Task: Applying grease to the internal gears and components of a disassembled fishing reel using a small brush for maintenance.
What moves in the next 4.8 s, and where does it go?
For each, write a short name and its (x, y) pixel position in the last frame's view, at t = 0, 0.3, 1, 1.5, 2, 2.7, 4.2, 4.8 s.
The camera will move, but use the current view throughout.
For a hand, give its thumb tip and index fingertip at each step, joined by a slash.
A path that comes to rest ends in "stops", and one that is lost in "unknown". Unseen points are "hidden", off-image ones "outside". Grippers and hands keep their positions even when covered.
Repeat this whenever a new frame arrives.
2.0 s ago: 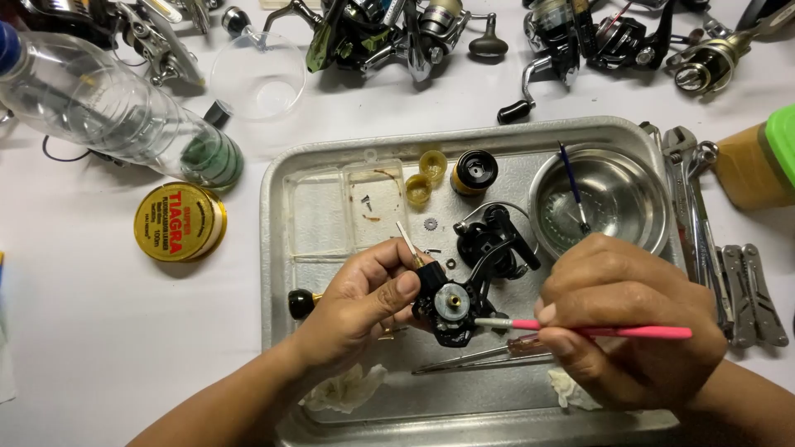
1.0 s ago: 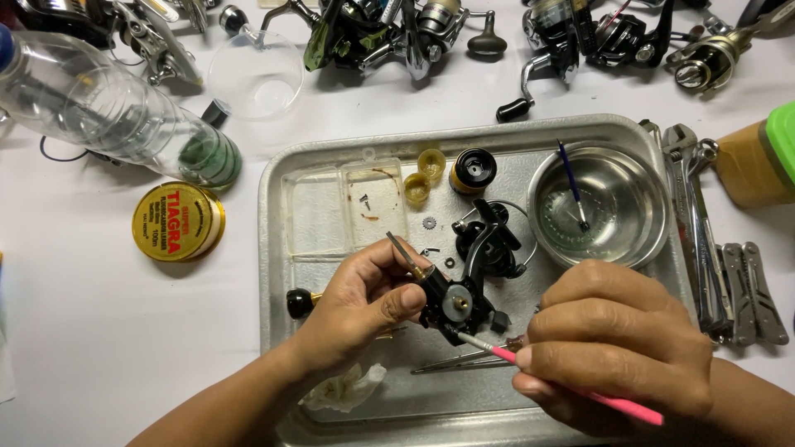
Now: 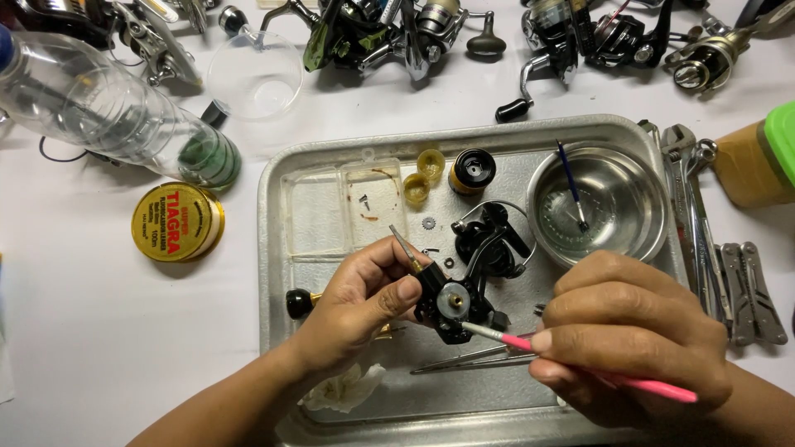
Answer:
pink-handled small brush: (574, 360) (567, 355) (574, 328) (586, 337) (577, 337) (558, 338) (558, 369) (565, 376)
right hand: (531, 360)/(539, 339) (530, 347)/(541, 336) (545, 327)/(551, 313) (557, 339)/(557, 319) (541, 337)/(547, 318) (523, 341)/(534, 328) (516, 367)/(526, 342) (521, 364)/(531, 350)

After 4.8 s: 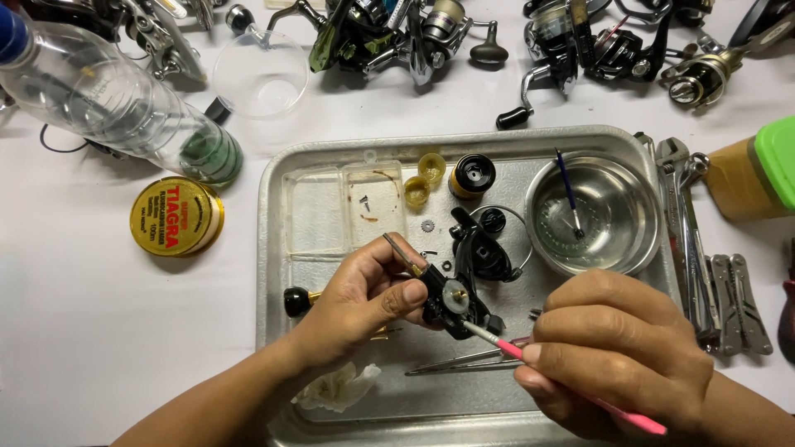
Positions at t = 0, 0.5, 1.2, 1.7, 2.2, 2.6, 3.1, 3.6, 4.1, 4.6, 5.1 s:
pink-handled small brush: (562, 377) (551, 380) (578, 328) (563, 351) (567, 353) (601, 349) (576, 361) (572, 364) (565, 356) (563, 343) (567, 301)
left hand: (421, 290)/(422, 273) (429, 302)/(422, 282) (407, 272)/(417, 263) (407, 273)/(422, 260) (409, 276)/(427, 261) (407, 274)/(433, 259) (413, 280)/(445, 270) stops
right hand: (519, 365)/(530, 352) (506, 368)/(524, 351) (551, 342)/(557, 311) (523, 347)/(537, 331) (525, 342)/(540, 334) (562, 353)/(574, 325) (530, 350)/(539, 336) (527, 357)/(539, 344) (528, 356)/(536, 338) (525, 345)/(540, 333) (535, 308)/(533, 291)

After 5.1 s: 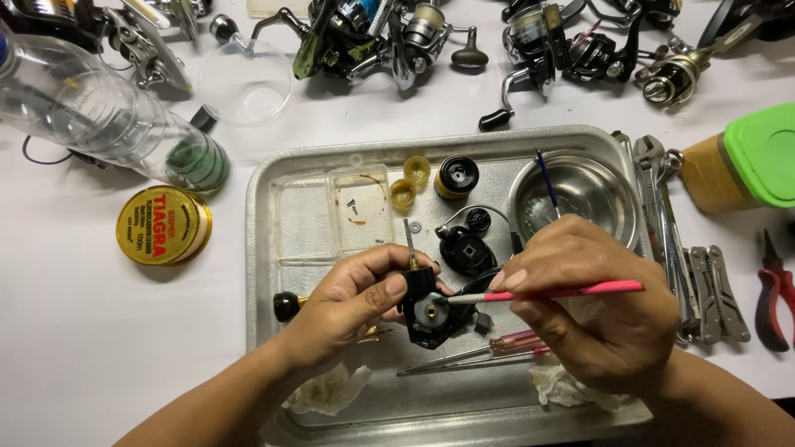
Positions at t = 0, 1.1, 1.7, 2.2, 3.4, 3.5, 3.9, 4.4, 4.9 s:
pink-handled small brush: (544, 293) (542, 320) (547, 319) (531, 319) (522, 339) (531, 344) (523, 337) (530, 344) (541, 332)
left hand: (404, 282)/(427, 272) (403, 278)/(426, 269) (400, 270)/(421, 265) (403, 270)/(418, 267) (407, 274)/(416, 270) stops
right hand: (514, 302)/(512, 284) (518, 335)/(521, 321) (520, 327)/(534, 315) (497, 325)/(512, 314) (496, 342)/(501, 336) (494, 343)/(507, 340) (491, 339)/(502, 335) (493, 343)/(508, 339) (504, 334)/(516, 330)

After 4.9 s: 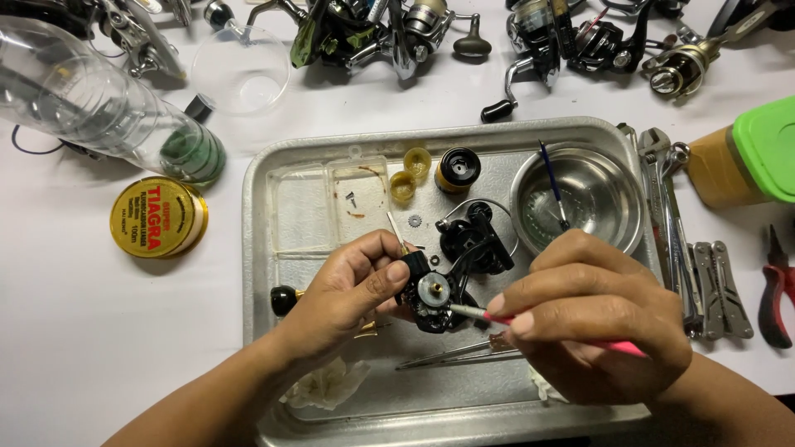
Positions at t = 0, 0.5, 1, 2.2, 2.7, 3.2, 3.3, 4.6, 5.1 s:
open black reel body with silver gear: (435, 293) (434, 293) (434, 293) (441, 315) (437, 306) stops
pink-handled small brush: (547, 330) (541, 320) (529, 311) (541, 313) (524, 320) (527, 336) (527, 329) (523, 344) (524, 344)
left hand: (405, 268)/(411, 267) (403, 266)/(409, 266) (406, 269)/(408, 268) (417, 293)/(421, 286) (414, 281)/(415, 281) (417, 282)/(411, 281) stops
right hand: (508, 332)/(521, 328) (503, 328)/(518, 316) (502, 318)/(511, 309) (518, 319)/(521, 309) (492, 331)/(504, 322) (494, 341)/(501, 332) (495, 333)/(502, 324) (484, 342)/(495, 338) (490, 341)/(497, 338)

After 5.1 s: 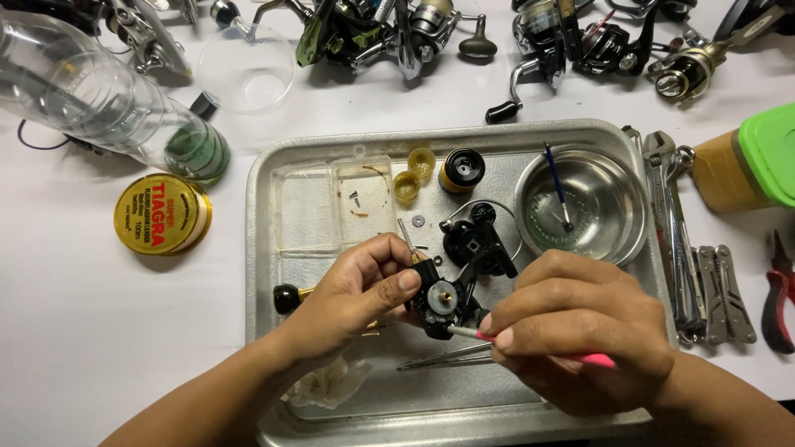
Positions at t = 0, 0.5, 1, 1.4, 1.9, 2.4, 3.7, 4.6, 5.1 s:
open black reel body with silver gear: (442, 300) (442, 302) (442, 297) (443, 284) (454, 290) (452, 293) (452, 302) (450, 299) (449, 295)
pink-handled small brush: (529, 345) (536, 330) (545, 302) (601, 260) (593, 281) (564, 295) (557, 309) (542, 325) (562, 300)
left hand: (418, 278)/(411, 279) (419, 277)/(417, 280) (416, 274)/(427, 266) (408, 270)/(419, 253) (421, 304)/(421, 269) (418, 301)/(418, 271) (423, 306)/(415, 278) (422, 302)/(414, 278) (418, 290)/(414, 272)
right hand: (496, 341)/(502, 339) (508, 330)/(509, 323) (510, 306)/(523, 298) (579, 264)/(596, 251) (555, 288)/(585, 270) (522, 304)/(548, 291) (511, 312)/(536, 306) (502, 328)/(519, 321) (519, 308)/(540, 297)

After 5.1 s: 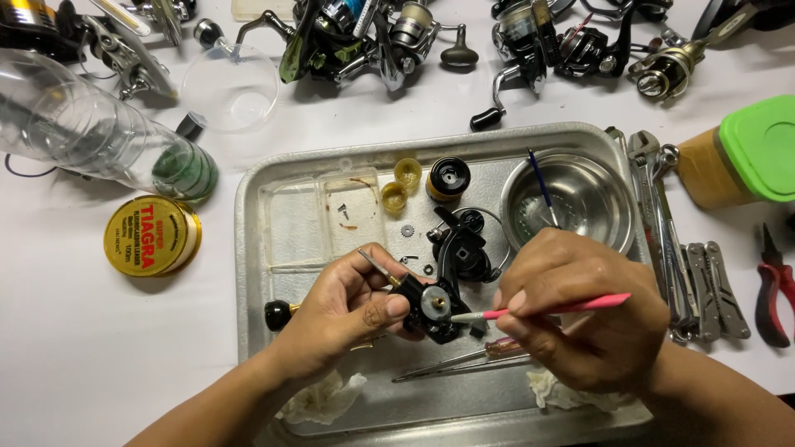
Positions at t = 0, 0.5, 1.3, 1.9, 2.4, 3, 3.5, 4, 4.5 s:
open black reel body with silver gear: (435, 305) (434, 301) (431, 299) (432, 297) (431, 296) (432, 299) (436, 303) (438, 317) (428, 330)
pink-handled small brush: (539, 309) (533, 284) (543, 309) (542, 325) (537, 311) (529, 313) (547, 272) (570, 271) (570, 299)
left hand: (403, 302)/(400, 284) (401, 295)/(403, 276) (399, 288)/(403, 276) (398, 287)/(396, 276) (396, 284)/(396, 274) (401, 286)/(400, 275) (405, 296)/(411, 277) (410, 316)/(417, 288) (411, 344)/(424, 307)
right hand: (499, 318)/(518, 307) (501, 296)/(516, 284) (505, 318)/(519, 311) (505, 334)/(523, 325) (513, 325)/(512, 310) (493, 328)/(512, 316) (515, 280)/(529, 267) (544, 276)/(563, 260) (537, 308)/(560, 287)

